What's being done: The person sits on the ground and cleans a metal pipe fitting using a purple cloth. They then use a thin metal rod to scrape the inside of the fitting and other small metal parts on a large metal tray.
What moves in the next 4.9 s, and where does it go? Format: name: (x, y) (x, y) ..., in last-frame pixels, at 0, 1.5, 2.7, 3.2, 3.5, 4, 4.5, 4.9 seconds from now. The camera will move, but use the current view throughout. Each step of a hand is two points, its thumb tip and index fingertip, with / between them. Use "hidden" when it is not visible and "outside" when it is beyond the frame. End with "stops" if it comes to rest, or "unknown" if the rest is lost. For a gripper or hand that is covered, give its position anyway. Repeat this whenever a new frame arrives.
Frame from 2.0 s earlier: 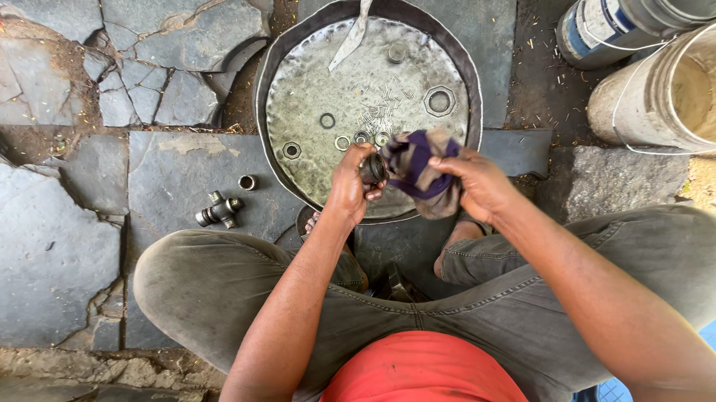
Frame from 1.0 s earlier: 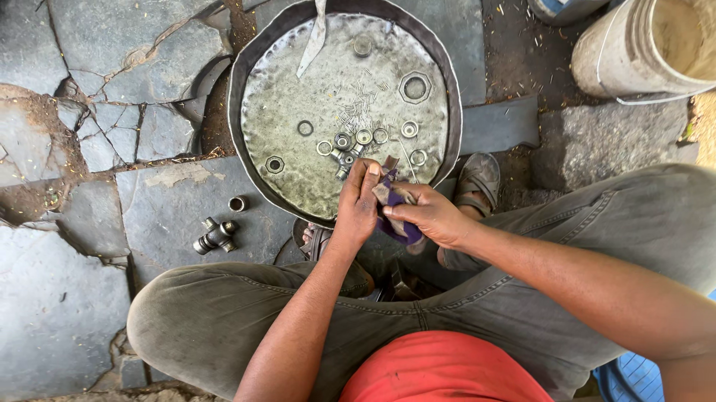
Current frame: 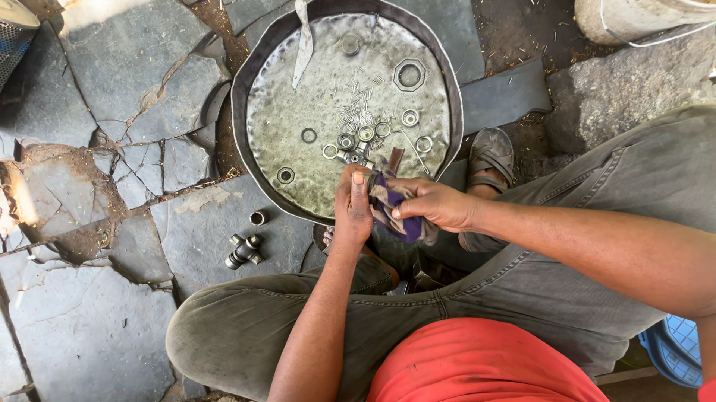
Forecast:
dark round metal fitting: (367, 194) (369, 200) (346, 186) (348, 196) (365, 202) (356, 197) (351, 187) (350, 189)
purple and grey striped cloth: (397, 210) (385, 205) (386, 173) (398, 156) (402, 178) (387, 171) (411, 162) (403, 167)
left hand: (357, 175)/(371, 180) (357, 173)/(378, 180) (322, 160)/(345, 170) (331, 166)/(357, 180) (367, 177)/(375, 158) (350, 170)/(360, 179) (333, 157)/(364, 163) (329, 156)/(365, 164)
right hand: (396, 213)/(372, 196) (400, 217)/(382, 198) (386, 172)/(391, 159) (393, 156)/(398, 142) (387, 162)/(379, 154) (402, 177)/(407, 156) (393, 150)/(391, 150) (393, 170)/(389, 160)

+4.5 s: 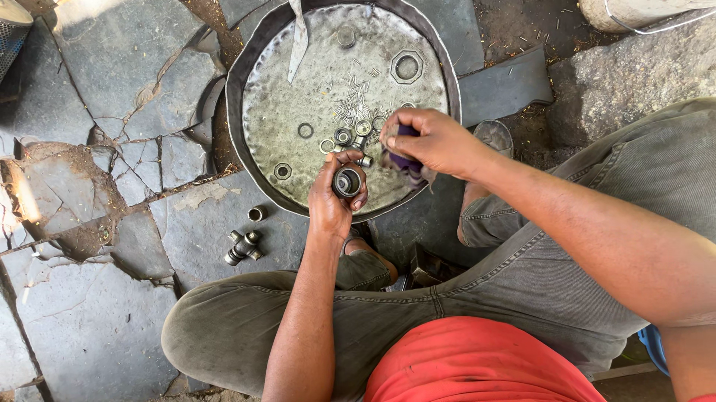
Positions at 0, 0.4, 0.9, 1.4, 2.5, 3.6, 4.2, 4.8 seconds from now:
dark round metal fitting: (347, 182) (346, 183) (356, 181) (358, 190) (366, 201) (369, 199) (377, 204) (380, 194)
purple and grey striped cloth: (406, 154) (398, 160) (394, 160) (392, 177) (385, 186) (397, 168) (391, 183) (398, 202)
left hand: (327, 152)/(359, 157) (322, 151)/(360, 158) (337, 149)/(369, 154) (353, 162)/(368, 174) (360, 169)/(380, 177) (361, 173)/(384, 169) (367, 181)/(381, 171) (375, 189)/(378, 178)
right hand: (388, 143)/(385, 143) (388, 163)/(385, 153) (386, 164)/(382, 161) (389, 185)/(396, 172) (376, 202)/(369, 188) (382, 205)/(378, 198) (381, 200)/(382, 177) (383, 203)/(394, 197)

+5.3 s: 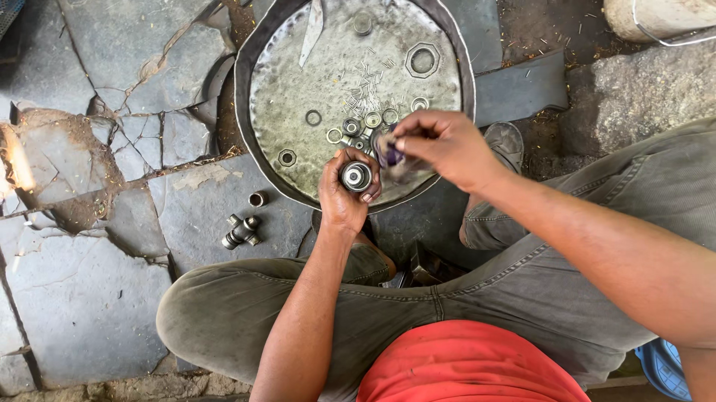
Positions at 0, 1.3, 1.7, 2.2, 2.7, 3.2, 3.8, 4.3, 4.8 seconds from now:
dark round metal fitting: (356, 176) (364, 177) (360, 174) (383, 193) (383, 195) (384, 191) (381, 190) (383, 191) (384, 183)
purple and grey striped cloth: (398, 157) (388, 156) (402, 168) (405, 143) (435, 141) (431, 153) (442, 139) (437, 156) (423, 216)
left hand: (338, 151)/(359, 163) (358, 156)/(367, 162) (346, 147)/(361, 156) (375, 166)/(391, 172) (379, 170)/(395, 159) (377, 171)/(388, 162) (378, 159)/(390, 182) (373, 167)/(389, 179) (370, 163)/(387, 154)
right hand: (400, 144)/(393, 140) (394, 168)/(396, 157) (392, 164)/(385, 159) (391, 190)/(383, 165) (392, 188)/(397, 175) (395, 191)/(411, 192) (392, 187)/(403, 177) (394, 189)/(408, 184) (398, 197)/(406, 195)

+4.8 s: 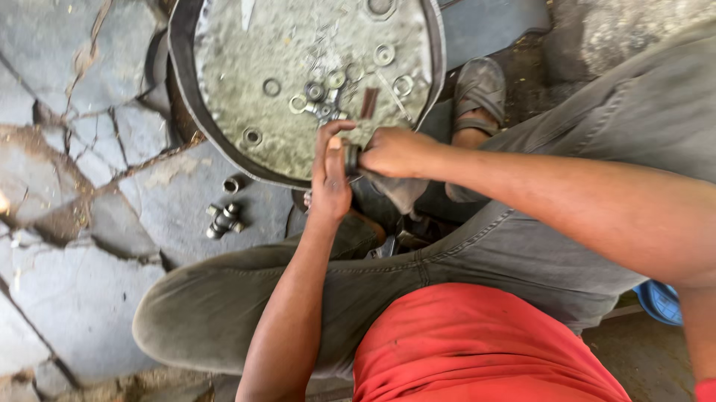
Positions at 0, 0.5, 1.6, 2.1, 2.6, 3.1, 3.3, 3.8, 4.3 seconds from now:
dark round metal fitting: (351, 160) (369, 165) (353, 166) (352, 162) (347, 156) (368, 157) (367, 157) (361, 151) (369, 163)
purple and grey striped cloth: (401, 188) (396, 115) hidden (396, 111) (396, 103) (397, 94) (397, 118) (397, 168) (396, 87)
left hand: (332, 140)/(351, 128) (360, 141)/(374, 160) (344, 140)/(366, 135) (333, 134)/(360, 126) (335, 132)/(351, 115) (350, 130)/(351, 127) (350, 136)/(363, 138) (345, 135)/(359, 129) (354, 138)/(363, 158)
right hand: (372, 172)/(381, 168) (375, 164)/(386, 150) (362, 162)/(371, 150) (365, 155)/(378, 148) (364, 150)/(375, 149) (366, 152)/(383, 143) (382, 149)/(397, 147) (378, 144)/(386, 148) (369, 164)/(384, 155)

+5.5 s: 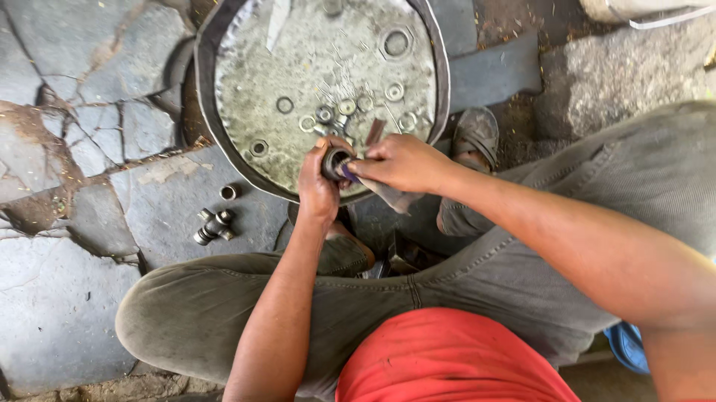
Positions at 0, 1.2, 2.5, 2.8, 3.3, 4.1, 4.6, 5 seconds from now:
dark round metal fitting: (336, 164) (369, 170) (385, 169) (387, 167) (382, 159) (383, 168) (382, 162) (387, 166)
purple and grey striped cloth: (384, 189) (392, 189) (410, 201) (393, 186) (410, 188) (403, 194) (410, 193) (412, 204)
left hand: (319, 140)/(346, 152) (359, 148)/(373, 159) (366, 141)/(378, 153) (365, 139)/(386, 151) (379, 138)/(377, 141) (363, 146)/(388, 153) (377, 138)/(377, 140) (372, 145)/(379, 134)
right hand: (355, 168)/(380, 178) (378, 179)/(378, 169) (391, 180)/(381, 179) (395, 186)/(376, 171) (392, 160)/(384, 154) (392, 188)/(378, 175) (389, 166)/(381, 159) (393, 183)/(381, 169)

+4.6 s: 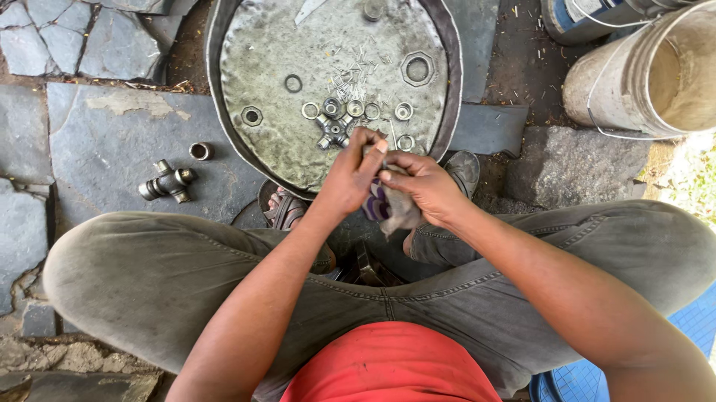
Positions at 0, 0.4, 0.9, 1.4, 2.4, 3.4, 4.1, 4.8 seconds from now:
purple and grey striped cloth: (392, 207) (389, 217) (383, 208) (395, 202) (393, 168) (385, 208) (389, 212) (379, 191)
left hand: (382, 145)/(376, 148) (370, 150)/(377, 144) (361, 157)/(378, 167) (385, 138)/(387, 131) (364, 140)/(383, 163) (366, 150)/(383, 168) (378, 142)/(375, 153) (358, 141)/(372, 152)
right hand: (382, 175)/(373, 167) (379, 193)/(368, 176) (374, 202)/(365, 187) (390, 166)/(378, 157) (379, 197)/(368, 177) (378, 203)/(372, 190) (382, 183)/(371, 167) (378, 190)/(367, 178)

